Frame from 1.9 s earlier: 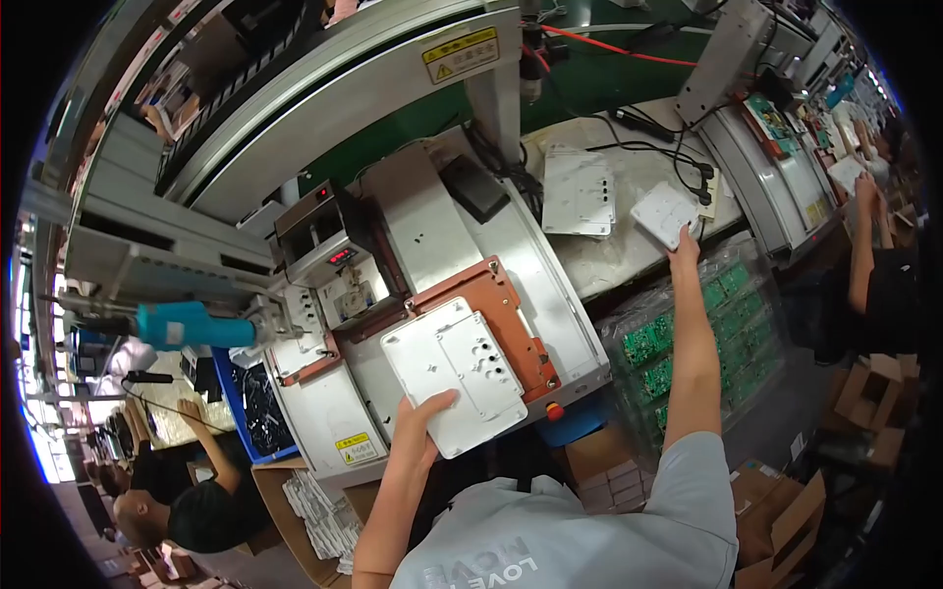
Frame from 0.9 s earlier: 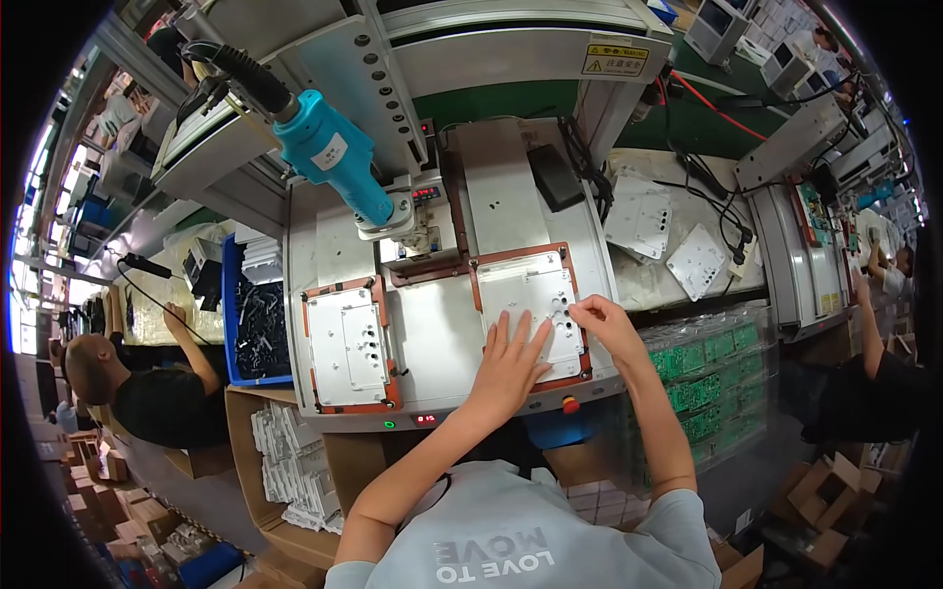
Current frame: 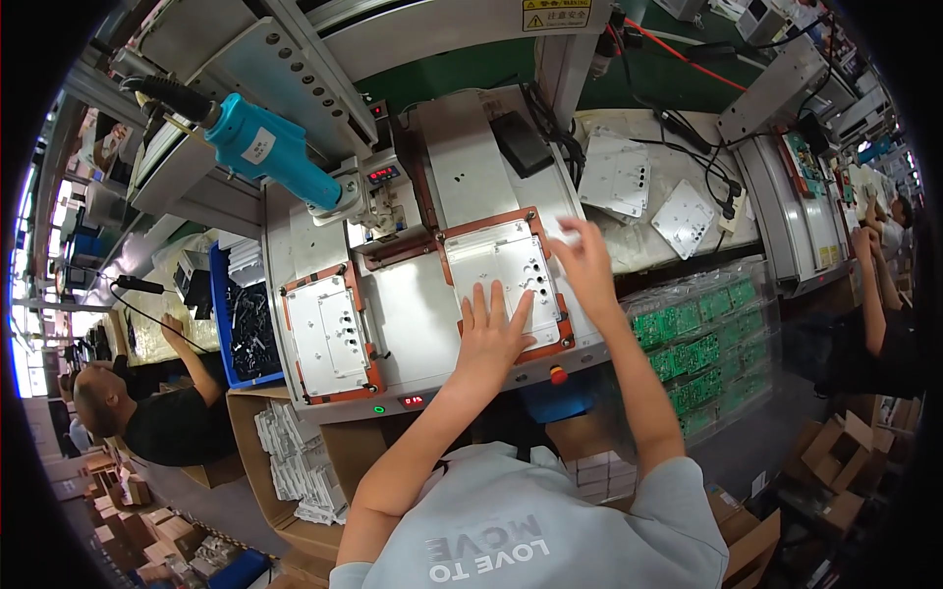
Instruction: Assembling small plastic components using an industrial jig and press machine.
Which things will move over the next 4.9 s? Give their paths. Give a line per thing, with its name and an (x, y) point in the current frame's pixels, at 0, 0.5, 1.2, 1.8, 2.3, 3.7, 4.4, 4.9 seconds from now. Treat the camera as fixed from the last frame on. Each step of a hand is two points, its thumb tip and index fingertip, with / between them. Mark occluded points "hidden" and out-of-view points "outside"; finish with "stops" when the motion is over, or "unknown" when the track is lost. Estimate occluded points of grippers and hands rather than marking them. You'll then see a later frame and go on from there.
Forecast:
white plastic housing: (504, 286) (504, 286) (505, 286) (467, 239) stops
white plastic housing: (327, 336) (327, 336) (327, 336) (327, 336) (327, 336) (328, 335) (680, 221) (699, 213)
left hand: (531, 337)/(531, 290) (498, 346)/(521, 297) (497, 348)/(520, 298) (391, 378)/(387, 352) (313, 459)/(309, 453) (327, 433)/(309, 424) (311, 431)/(310, 432) (289, 461)/(291, 457)
right hand: (554, 242)/(562, 226) (561, 339)/(564, 328) (558, 334)/(565, 325) (545, 368)/(549, 358) (485, 383)/(496, 390) (349, 351)/(367, 333) (704, 236)/(701, 242) (706, 225)/(711, 226)

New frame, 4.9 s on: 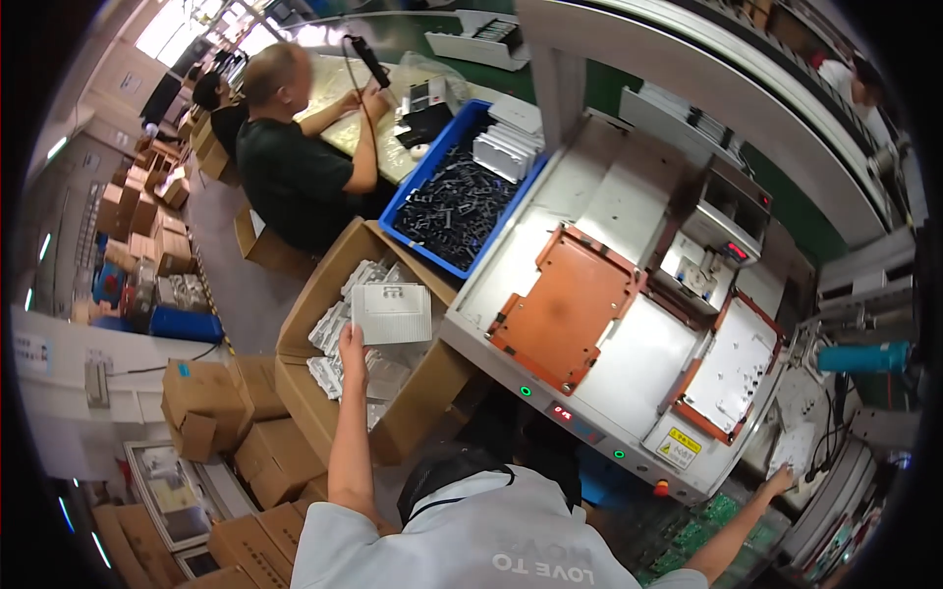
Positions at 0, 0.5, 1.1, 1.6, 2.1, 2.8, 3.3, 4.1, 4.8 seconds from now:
white plastic housing: (390, 314) (339, 328) (385, 322) (369, 285) (384, 301) (388, 307) (398, 321) (575, 322) (566, 304)
small white cover plate: hidden hidden hidden hidden hidden (442, 183) (414, 323) hidden hidden
small black plastic insert: hidden hidden hidden (400, 269) (413, 288) (420, 299) hidden hidden hidden
left hand: (356, 327)/(359, 324) (330, 330)/(337, 316) (366, 326)/(376, 317) (357, 294)/(365, 280) (365, 307)/(376, 297) (373, 305)/(384, 294) (382, 303)/(399, 287) (559, 376)/(577, 349) (581, 380)/(591, 332)
right hand: (786, 462)/(786, 466) (566, 290)/(563, 272) (469, 215)/(480, 213) (402, 270)/(410, 267) (443, 229)/(457, 221) (469, 171)/(464, 167) (446, 325)/(428, 313) (625, 344)/(615, 346) (643, 286)/(651, 266)

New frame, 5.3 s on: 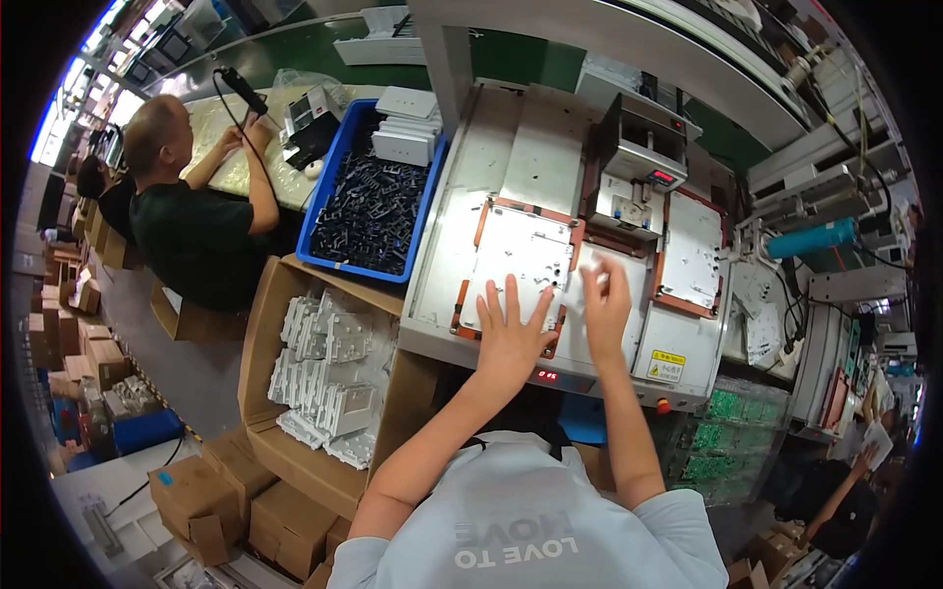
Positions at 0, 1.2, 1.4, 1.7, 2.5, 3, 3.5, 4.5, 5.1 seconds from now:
white plastic housing: (517, 274) (527, 243) stops
white plastic housing: hidden hidden hidden hidden (349, 336) (359, 338) (353, 332) (354, 333) (325, 345)
left hand: (549, 330)/(550, 289) (450, 325)/(448, 318) (445, 321)/(443, 310) (392, 338)/(384, 318) (349, 366)/(333, 355) (359, 356)/(348, 347) (344, 347)/(336, 337) (341, 342)/(334, 335) (268, 365)/(268, 347)
right hand: (587, 271)/(596, 259) (533, 342)/(540, 336) (530, 342)/(535, 336) (546, 383)/(548, 391) (409, 369)/(428, 377) (389, 235)/(395, 223) (392, 231)/(402, 222) (505, 407)/(507, 396) (472, 392)/(467, 381)

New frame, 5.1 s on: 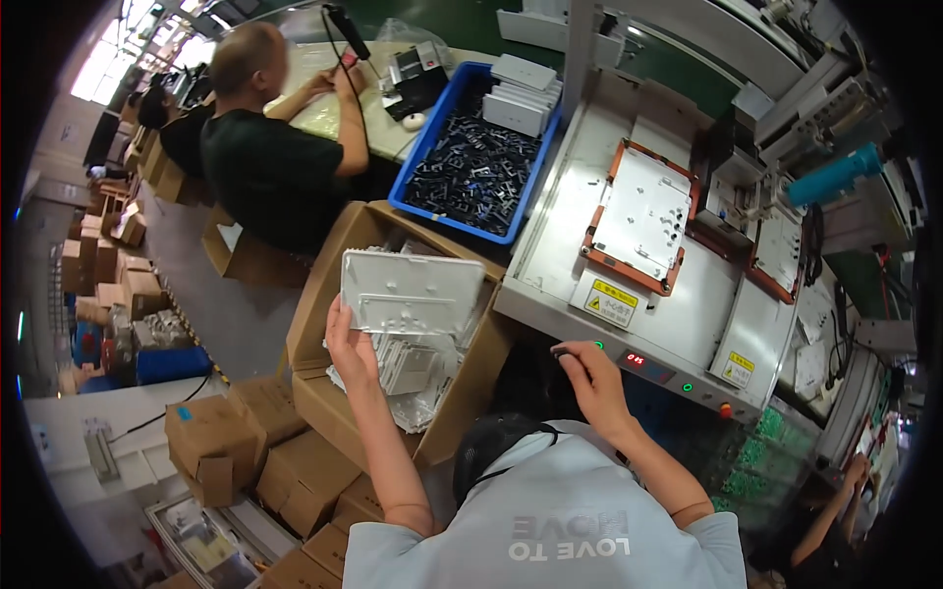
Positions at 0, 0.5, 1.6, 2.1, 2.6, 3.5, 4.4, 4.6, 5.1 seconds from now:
white plastic housing: (411, 294) (489, 396) (576, 346) (596, 363) (576, 394) (476, 368) (559, 394) (577, 391) (594, 384)
small black plastic insert: (560, 352) (540, 391) (649, 342) (625, 332) (599, 372) (469, 327) (580, 367) (603, 364) (623, 355)
left hand: (343, 307)/(345, 288) (519, 366)/(533, 333) (529, 333)/(526, 303) (567, 350)/(569, 324) (548, 389)/(552, 360) (417, 363)/(418, 332) (503, 367)/(512, 334) (539, 360)/(546, 330) (559, 346)/(567, 320)
right hand: (568, 361)/(562, 349) (556, 390)/(545, 379) (647, 359)/(646, 341) (632, 343)/(638, 326) (605, 376)/(599, 357) (585, 376)/(587, 348) (627, 381)/(613, 358) (623, 382)/(611, 363) (637, 372)/(626, 356)

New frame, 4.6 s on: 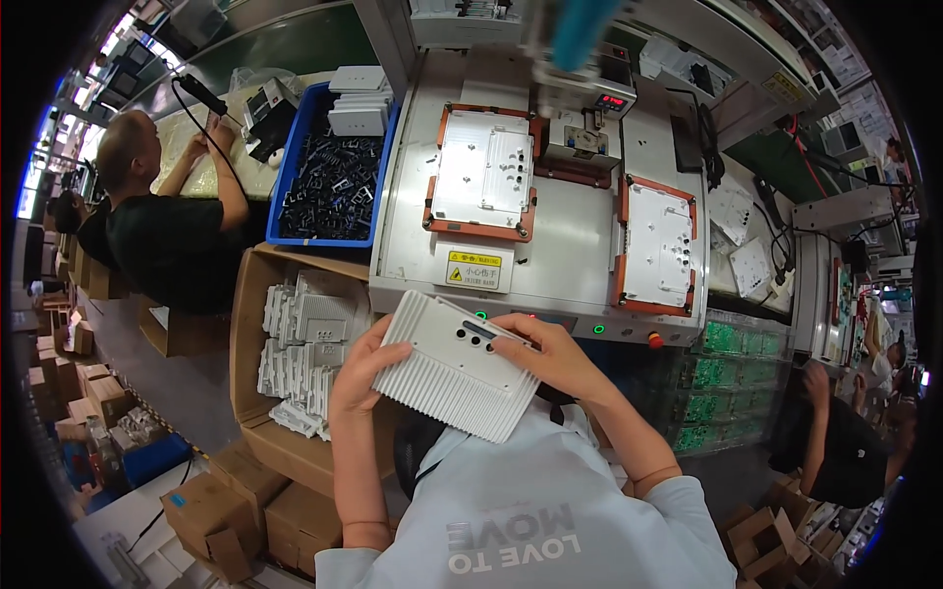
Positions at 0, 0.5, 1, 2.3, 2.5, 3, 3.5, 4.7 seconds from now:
white plastic housing: (458, 367) (474, 356) (340, 324) (322, 325) (331, 332) (417, 331) (497, 345) (543, 323)
small white cover plate: hidden hidden hidden (336, 142) (324, 292) (433, 346) (529, 364) hidden
small black plastic insert: (477, 333) (496, 318) (353, 292) (344, 304) hidden hidden hidden hidden
left hand: (408, 347)/(415, 316) (420, 328)/(431, 300) (333, 346)/(316, 326) (304, 332)/(305, 312) (311, 331)/(315, 308) (399, 321)/(404, 284) (479, 303)/(494, 281) (530, 343)/(530, 309)
right hand: (499, 346)/(488, 330) (514, 331)/(503, 319) (363, 287)/(366, 273) (360, 164)/(345, 121) (367, 265)/(299, 257) (469, 353)/(409, 353) (566, 373)/(526, 360) (677, 271)/(690, 265)

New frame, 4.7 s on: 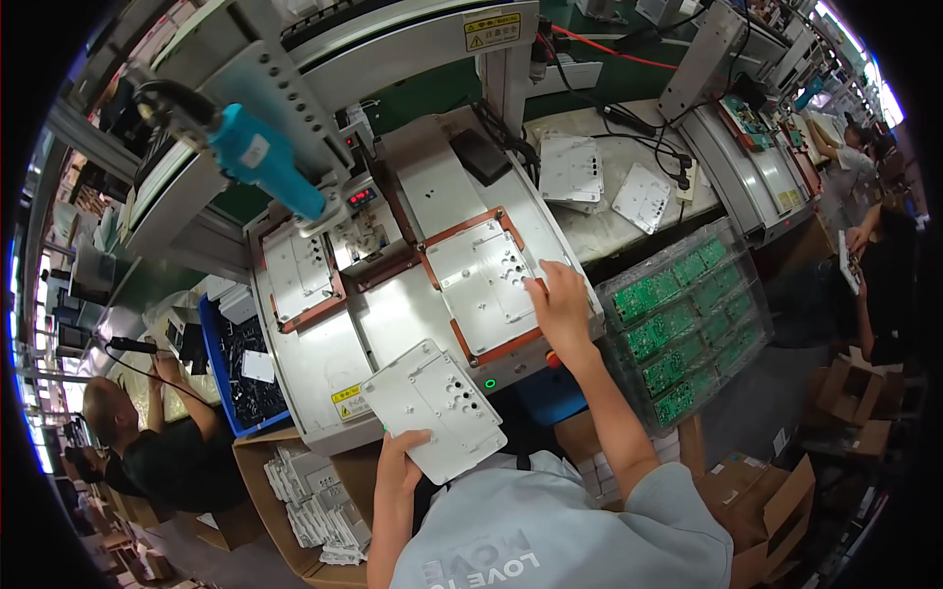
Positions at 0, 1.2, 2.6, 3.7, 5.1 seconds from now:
white plastic housing: (485, 286) (485, 286) (625, 198) (641, 194) (641, 194)
white plastic housing: (433, 411) (423, 381) (414, 376) (492, 291) (494, 283)
left hand: (426, 435)/(420, 404) (413, 396)/(411, 367) (407, 386)/(404, 355) (510, 321)/(498, 280) (522, 324)/(516, 284)
right hand: (533, 283)/(543, 268) (542, 277)/(541, 259) (650, 208)/(658, 213) (529, 265)/(528, 268) (549, 325)/(553, 316)

